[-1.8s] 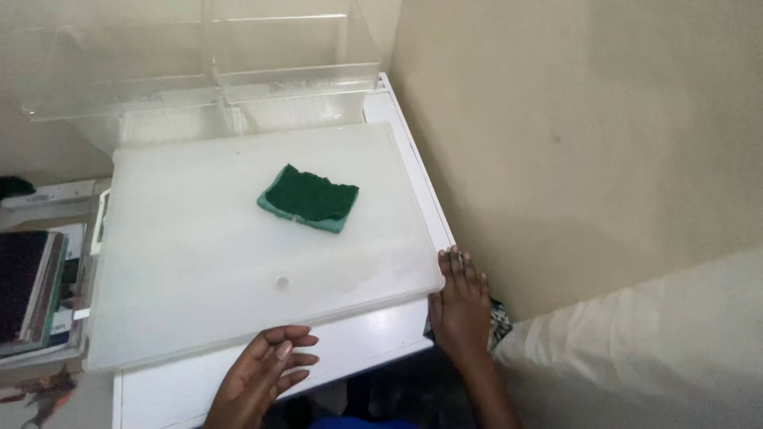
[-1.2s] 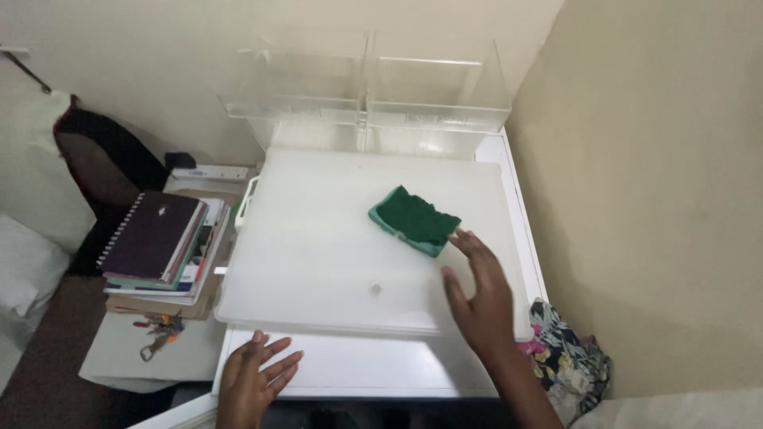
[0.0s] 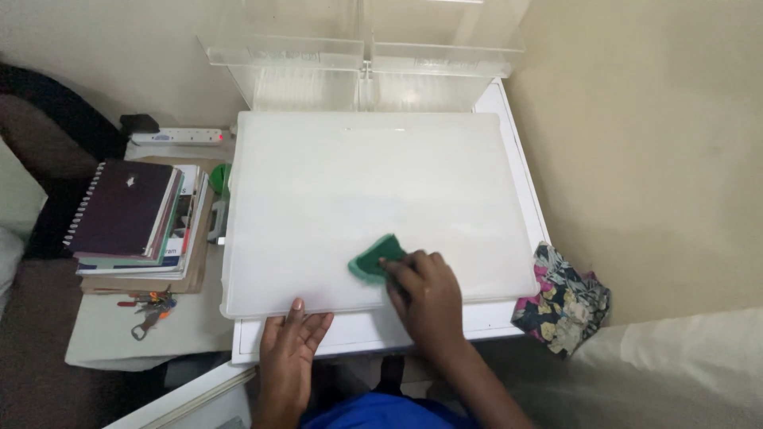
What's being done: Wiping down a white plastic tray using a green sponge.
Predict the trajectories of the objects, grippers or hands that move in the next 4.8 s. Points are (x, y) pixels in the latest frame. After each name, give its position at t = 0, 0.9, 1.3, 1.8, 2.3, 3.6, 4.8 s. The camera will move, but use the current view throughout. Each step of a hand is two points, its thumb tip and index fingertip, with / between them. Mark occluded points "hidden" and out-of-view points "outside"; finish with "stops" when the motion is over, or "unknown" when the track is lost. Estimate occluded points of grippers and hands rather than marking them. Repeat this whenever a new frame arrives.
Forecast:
green sponge: (381, 262) (424, 259) (396, 245) (415, 247) (343, 288) (336, 219) (456, 148)
right hand: (390, 285)/(387, 264) (428, 281)/(424, 262) (405, 263)/(402, 246) (422, 268)/(418, 248) (357, 312)/(342, 282) (342, 225)/(349, 225) (457, 148)/(450, 154)

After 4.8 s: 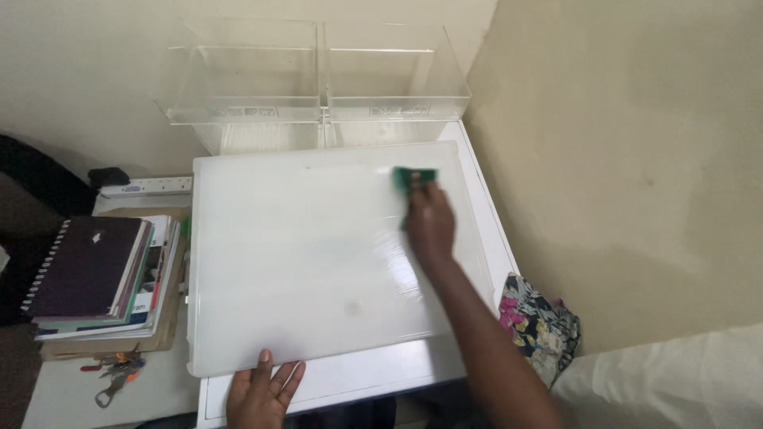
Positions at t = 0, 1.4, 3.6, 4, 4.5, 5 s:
green sponge: (415, 186) (346, 193) (395, 211) (278, 249) (353, 225) (319, 267)
white plastic tray: (336, 250) hidden (345, 321) (356, 313) stops
right hand: (413, 187)/(409, 192) (350, 199)/(351, 196) (391, 216)/(392, 212) (294, 262)/(285, 245) (366, 230)/(364, 223) (329, 260)/(326, 254)

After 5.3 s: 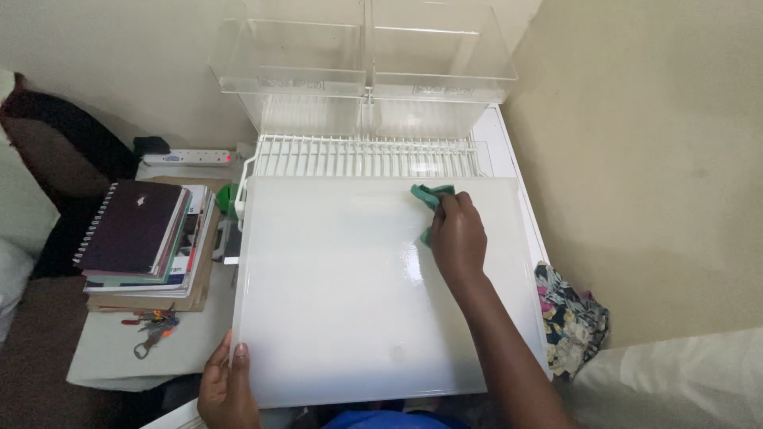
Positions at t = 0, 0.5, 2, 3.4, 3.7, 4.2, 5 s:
green sponge: (433, 203) (404, 201) (286, 281) (291, 188) (246, 288) (283, 240) (361, 177)
right hand: (437, 211)/(436, 202) (413, 206)/(413, 202) (269, 333)/(283, 265) (272, 215)/(289, 164) (246, 323)/(240, 265) (302, 255)/(285, 230) (364, 194)/(361, 177)

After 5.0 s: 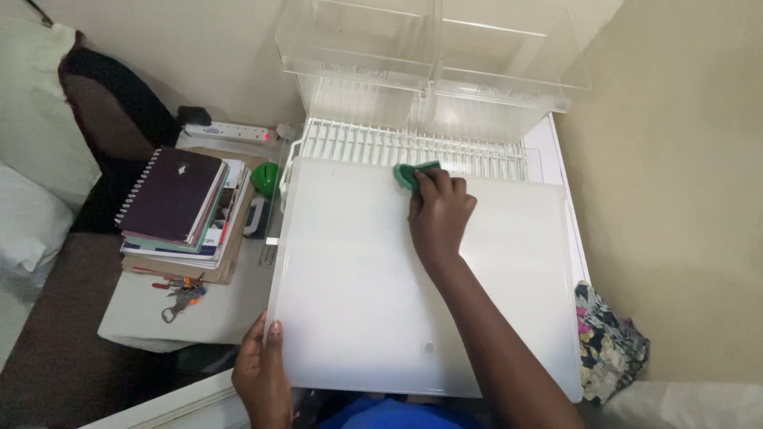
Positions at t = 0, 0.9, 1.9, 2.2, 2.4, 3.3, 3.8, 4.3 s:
green sponge: (416, 176) (289, 241) (308, 256) (308, 302) (313, 323) (478, 304) (373, 317) (545, 293)
white plastic tray: (427, 278) (424, 278) (431, 230) (428, 230) (426, 228) (421, 231) (409, 233) (410, 229)
left hand: (275, 326)/(268, 314) (271, 324)/(266, 307) (281, 288)/(296, 274) (278, 287)/(293, 277) (277, 287)/(291, 280) (290, 282)/(292, 278) (283, 282)/(286, 276) (288, 280)/(285, 275)
right hand: (416, 193)/(416, 176) (308, 244)/(294, 240) (326, 275)/(305, 262) (316, 316)/(298, 304) (326, 343)/(305, 326) (485, 324)/(473, 307) (388, 337)/(370, 314) (549, 314)/(540, 289)

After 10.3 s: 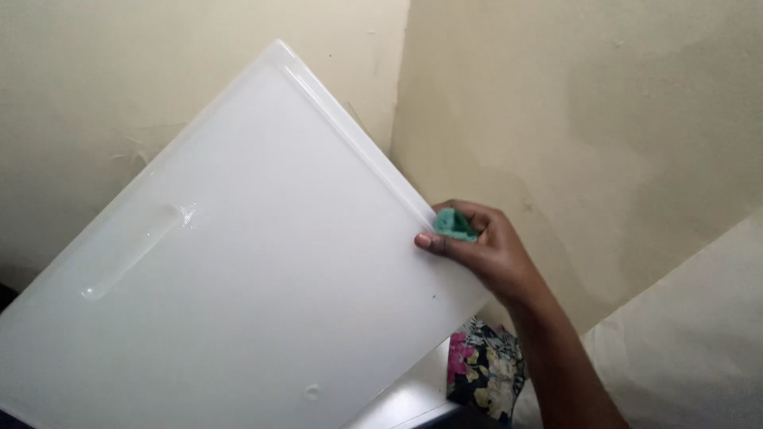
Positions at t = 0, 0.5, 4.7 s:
green sponge: (454, 225) (400, 162) (296, 277)
white plastic tray: (238, 280) (288, 304) hidden
right hand: (420, 243)/(425, 231) (364, 222)/(355, 172) (316, 228)/(327, 226)

